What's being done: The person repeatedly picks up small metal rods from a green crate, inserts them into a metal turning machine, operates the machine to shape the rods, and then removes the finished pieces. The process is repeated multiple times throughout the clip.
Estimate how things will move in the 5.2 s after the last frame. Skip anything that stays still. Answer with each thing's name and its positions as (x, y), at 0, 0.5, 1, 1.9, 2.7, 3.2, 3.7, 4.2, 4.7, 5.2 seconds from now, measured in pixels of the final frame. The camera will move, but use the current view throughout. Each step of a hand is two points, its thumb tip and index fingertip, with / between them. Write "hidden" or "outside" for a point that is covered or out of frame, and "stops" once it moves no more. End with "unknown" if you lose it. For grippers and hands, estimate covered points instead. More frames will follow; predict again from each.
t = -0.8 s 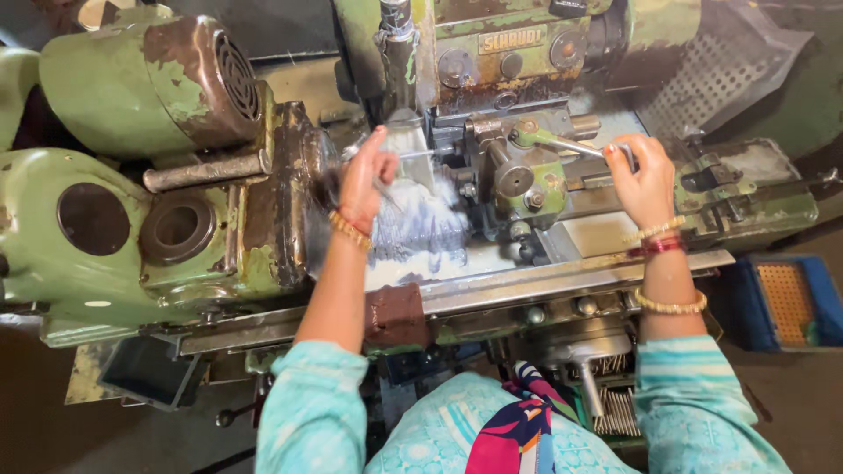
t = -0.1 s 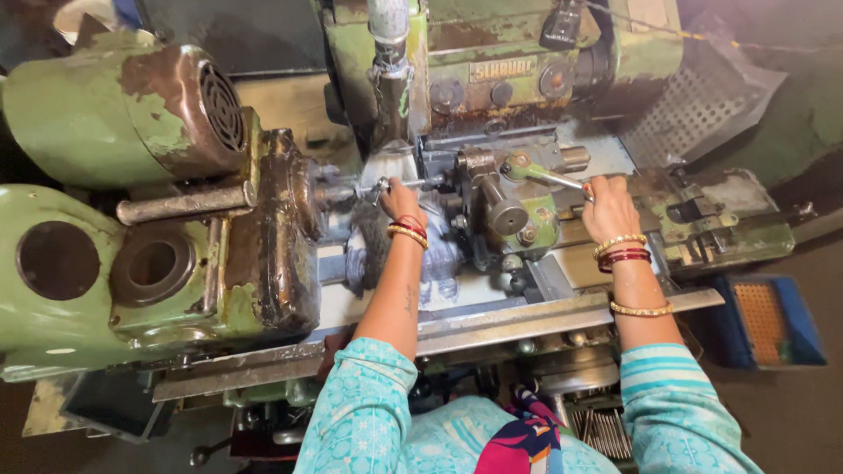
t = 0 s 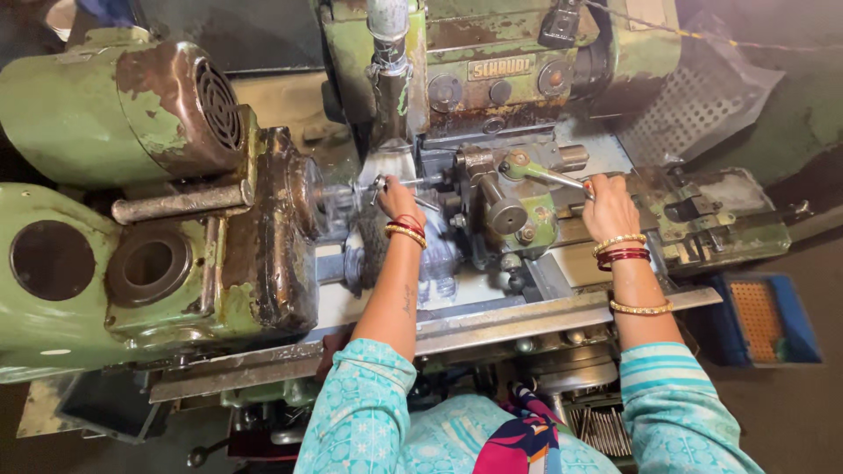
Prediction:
steel lever with green hub and black knob: (553, 178) (555, 177) (553, 176) (556, 177) (554, 183) (558, 171) (551, 183) (560, 194) stops
small steel rod: (408, 182) (408, 182) (408, 182) (408, 182) (364, 203) (388, 205) (392, 202) (346, 281) (289, 382) outside
small steel rod: (414, 198) (409, 193) (408, 192) (408, 192) (401, 190) (393, 188) (396, 185) (377, 193) stops
metal ring clamp with screw: (357, 190) (357, 190) (357, 190) (357, 190) (327, 209) hidden hidden hidden hidden hidden
metal ring clamp with screw: (379, 183) (375, 182) (374, 183) (376, 182) (371, 184) (363, 189) (361, 191) (329, 199) (329, 199) hidden
left hand: (383, 171)/(395, 175) (378, 168)/(389, 174) (378, 170)/(383, 177) (378, 170)/(391, 175) (375, 167)/(377, 177) (364, 172)/(371, 174) (359, 167)/(369, 167) (409, 189)/(400, 199) (413, 231)/(391, 223) (205, 443)/(179, 451)
right hand: (591, 196)/(591, 185) (593, 197)/(593, 184) (593, 197)/(594, 183) (596, 197)/(594, 184) (588, 202)/(594, 199) (598, 182)/(599, 174) (587, 197)/(590, 195) (740, 241)/(739, 217) (617, 327)/(635, 308) (462, 423)/(460, 419)

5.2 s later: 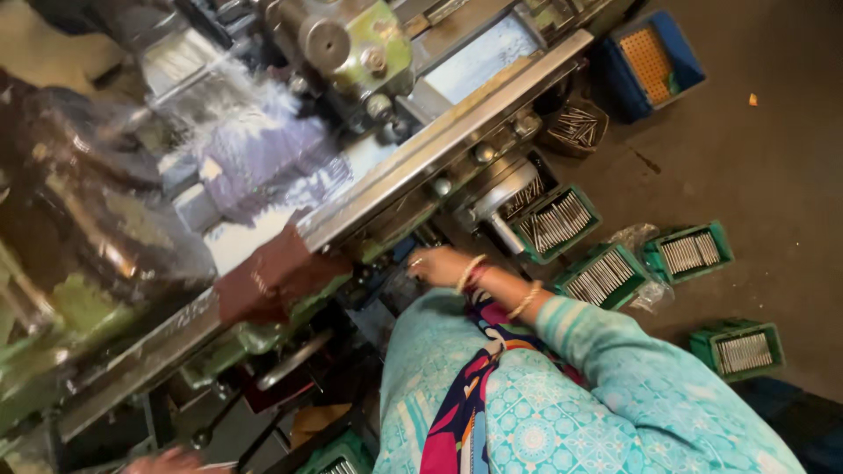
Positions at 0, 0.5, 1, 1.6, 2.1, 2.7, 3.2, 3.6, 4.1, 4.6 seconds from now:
small steel rod: (211, 467) (288, 465) outside (315, 466) outside outside outside outside hidden hidden
small steel rod: hidden hidden hidden hidden outside outside outside outside (320, 401) (320, 409)
metal ring clamp with screw: hidden (289, 427) (306, 473) (318, 429) (395, 303) (371, 328) (353, 370) (337, 370) (306, 363) (302, 366)
left hand: (174, 413)/(152, 433) (295, 419)/(273, 426) (309, 463)/(286, 473) (331, 429)/(316, 430) outside outside outside outside (309, 366)/(302, 347) (300, 373)/(298, 361)
right hand: (417, 269)/(415, 267) (294, 407)/(296, 411) (309, 446)/(320, 453) (328, 404)/(324, 404) (411, 296)/(416, 305) (387, 324)/(397, 325) (371, 363)/(378, 369) (357, 366)/(360, 374) (328, 357)/(330, 365) (323, 361)/(321, 353)

